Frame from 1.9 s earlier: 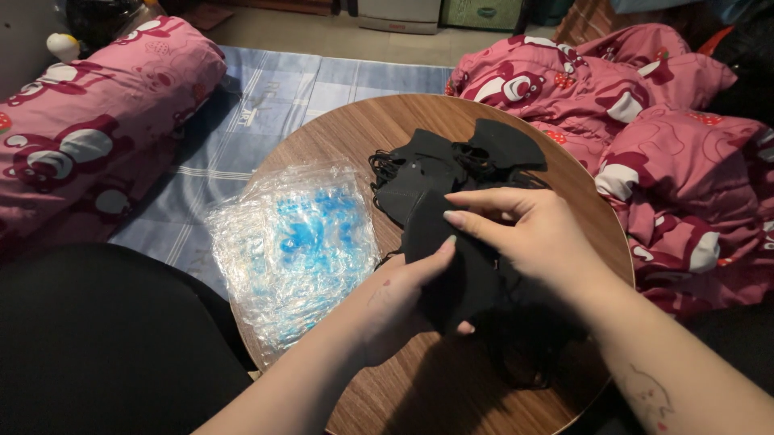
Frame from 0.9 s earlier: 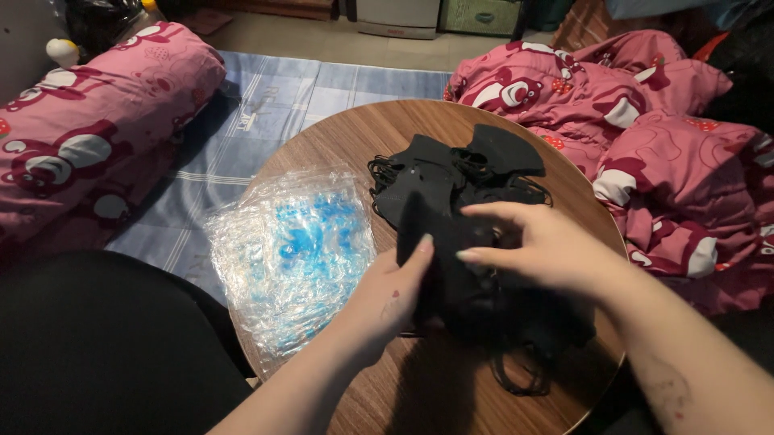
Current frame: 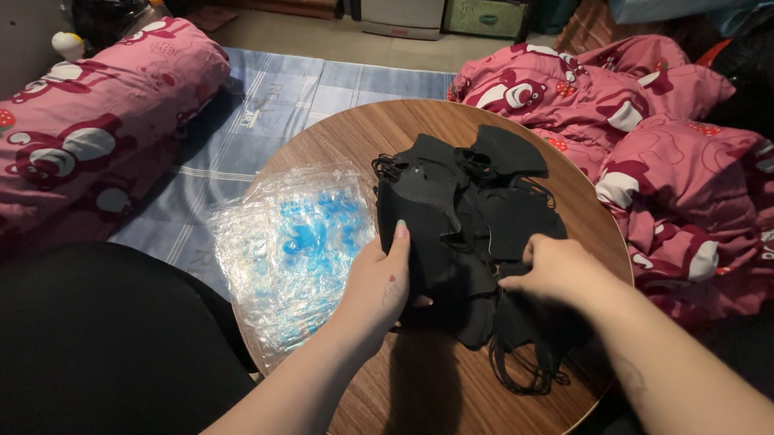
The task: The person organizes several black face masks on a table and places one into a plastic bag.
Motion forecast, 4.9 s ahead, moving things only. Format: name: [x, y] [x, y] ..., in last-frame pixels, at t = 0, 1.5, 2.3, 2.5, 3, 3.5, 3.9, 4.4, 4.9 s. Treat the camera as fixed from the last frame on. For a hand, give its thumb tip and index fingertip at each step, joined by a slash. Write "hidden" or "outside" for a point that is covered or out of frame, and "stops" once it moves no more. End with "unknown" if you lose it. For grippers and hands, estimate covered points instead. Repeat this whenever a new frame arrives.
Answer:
stack of black face masks: [414, 248] [418, 246] [460, 268] [462, 271] [462, 275] [455, 279] [450, 289] [371, 214] [376, 222]
black face mask: [462, 284] [503, 241] [465, 269] [466, 271] [465, 275] hidden hidden hidden hidden
left hand: [403, 215]/[412, 242] [428, 228]/[445, 251] [471, 252]/[477, 279] [471, 255]/[478, 283] [463, 253]/[473, 291] [463, 261]/[473, 289] [461, 256]/[460, 300] [352, 196]/[381, 232] [355, 197]/[383, 230]
right hand: [505, 287]/[529, 264] [517, 196]/[509, 177] [460, 222]/[452, 203] [459, 225]/[450, 205] [453, 228]/[446, 211] [446, 234]/[435, 196] [438, 249]/[419, 223] [470, 243]/[469, 224] [462, 289]/[480, 254]

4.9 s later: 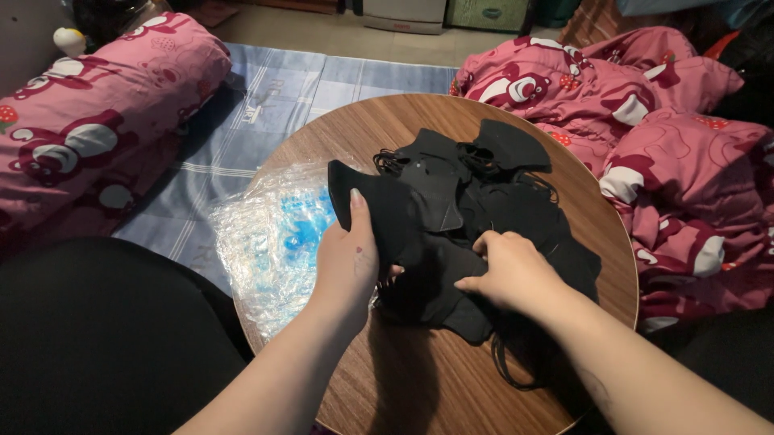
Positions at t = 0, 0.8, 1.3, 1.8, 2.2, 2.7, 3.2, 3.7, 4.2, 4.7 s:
stack of black face masks: [376, 217] [360, 209] [420, 242] [449, 255] [452, 260] [451, 265] [447, 277] [444, 263] [401, 224] [394, 224]
black face mask: [445, 275] [510, 169] [467, 242] [458, 255] [456, 260] hidden hidden hidden hidden hidden
left hand: [355, 192]/[384, 226] [342, 187]/[379, 212] [439, 195]/[439, 244] [467, 221]/[466, 252] [457, 235]/[471, 263] [452, 240]/[465, 268] [452, 261]/[449, 294] [440, 229]/[445, 274] [381, 188]/[403, 234] [373, 191]/[397, 233]
right hand: [463, 285]/[482, 250] [548, 148]/[562, 143] [461, 209]/[461, 180] [449, 212]/[452, 187] [447, 222]/[442, 200] [447, 221]/[442, 201] [428, 241]/[416, 224] [455, 242]/[446, 193] [478, 237]/[471, 221] [462, 283]/[475, 255]

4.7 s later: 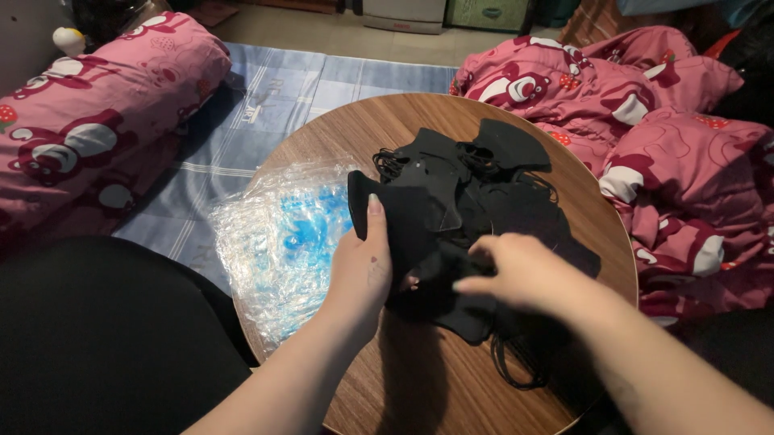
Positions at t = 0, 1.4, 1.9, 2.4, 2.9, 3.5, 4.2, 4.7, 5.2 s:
stack of black face masks: [393, 224] [402, 234] stops
left hand: [371, 190]/[396, 233] [387, 196]/[399, 234] [391, 195]/[400, 236] [392, 195]/[400, 236] [394, 197]/[401, 236] stops
right hand: [461, 282]/[473, 254] [486, 280]/[500, 255] [481, 274]/[497, 253] [462, 274]/[476, 255] [459, 281]/[471, 257] stops

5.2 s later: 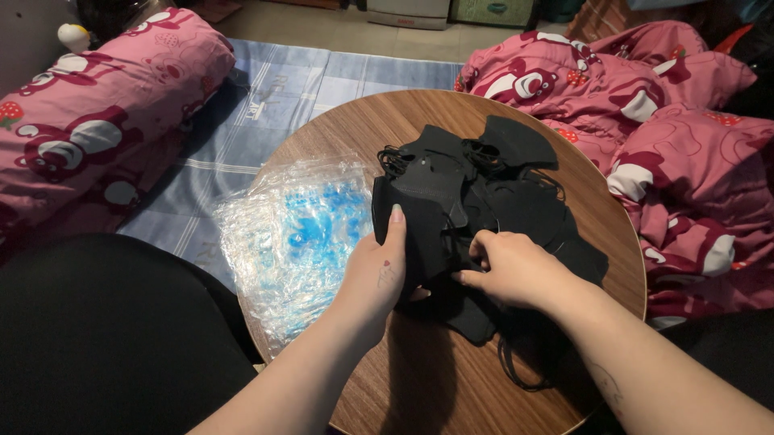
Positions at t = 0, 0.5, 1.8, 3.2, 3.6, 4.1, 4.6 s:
stack of black face masks: [412, 234] [414, 236] [418, 240] [434, 250] stops
left hand: [401, 200]/[407, 238] [402, 202]/[408, 239] [411, 205]/[412, 242] [425, 217]/[430, 255] [431, 227]/[438, 265] [430, 222]/[438, 260] [439, 227]/[444, 265]
right hand: [462, 277]/[475, 255] [461, 276]/[474, 256] [461, 282]/[472, 262] [461, 285]/[474, 257] [463, 285]/[472, 254] [466, 277]/[472, 257] [463, 212]/[461, 197]

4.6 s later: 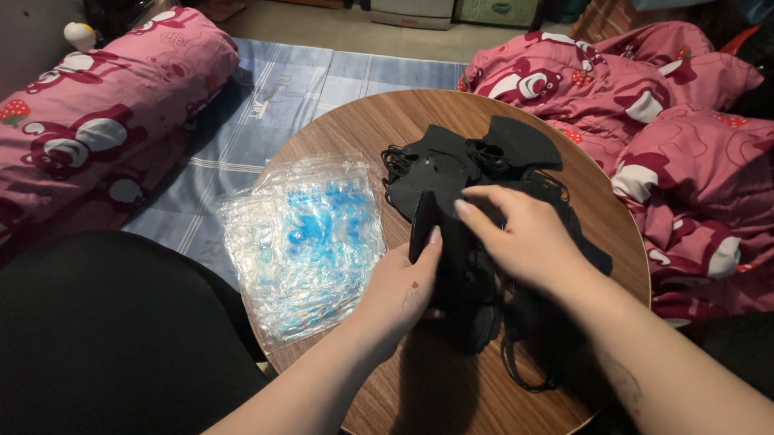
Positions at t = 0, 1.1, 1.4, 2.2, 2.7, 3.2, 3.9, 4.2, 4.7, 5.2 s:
stack of black face masks: [441, 251] [445, 260] [446, 261] [445, 264] [447, 263] [448, 262] [443, 251] [444, 252] [442, 250] [367, 198]
left hand: [442, 227]/[446, 265] [443, 267]/[449, 276] [443, 258]/[447, 290] [448, 254]/[447, 290] [448, 256]/[451, 293] [448, 256]/[444, 289] [443, 257]/[442, 271] [440, 259]/[442, 270] [435, 263]/[440, 265] [354, 177]/[378, 214]
right hand: [466, 211]/[464, 197] [430, 225]/[430, 219] [428, 229]/[428, 231] [425, 232]/[426, 237] [428, 236]/[430, 238] [430, 236]/[430, 230] [431, 229]/[433, 204] [431, 228]/[433, 202] [430, 233]/[432, 203] [490, 264]/[498, 239]

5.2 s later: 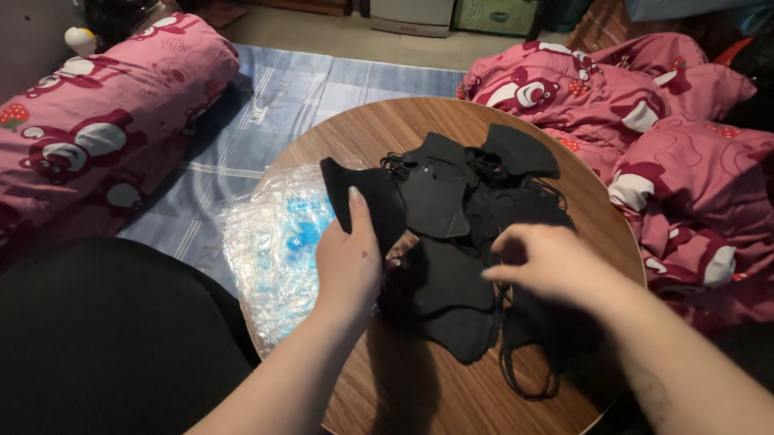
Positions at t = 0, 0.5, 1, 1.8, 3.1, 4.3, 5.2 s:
stack of black face masks: [366, 205] [371, 209] [356, 206] [413, 237] [453, 278] [382, 215] [387, 217]
black face mask: [452, 278] [452, 278] [459, 240] [470, 222] [455, 278] hidden hidden
left hand: [354, 185]/[378, 221] [354, 190]/[376, 225] [340, 185]/[362, 214] [438, 205]/[437, 244] [467, 271]/[455, 304] [370, 189]/[379, 236] [375, 192]/[387, 237]
right hand: [489, 272]/[497, 247] [469, 304]/[490, 283] [502, 225]/[512, 211] [498, 197]/[510, 173] [441, 244]/[433, 191] [457, 274]/[478, 253] [466, 284]/[489, 246]

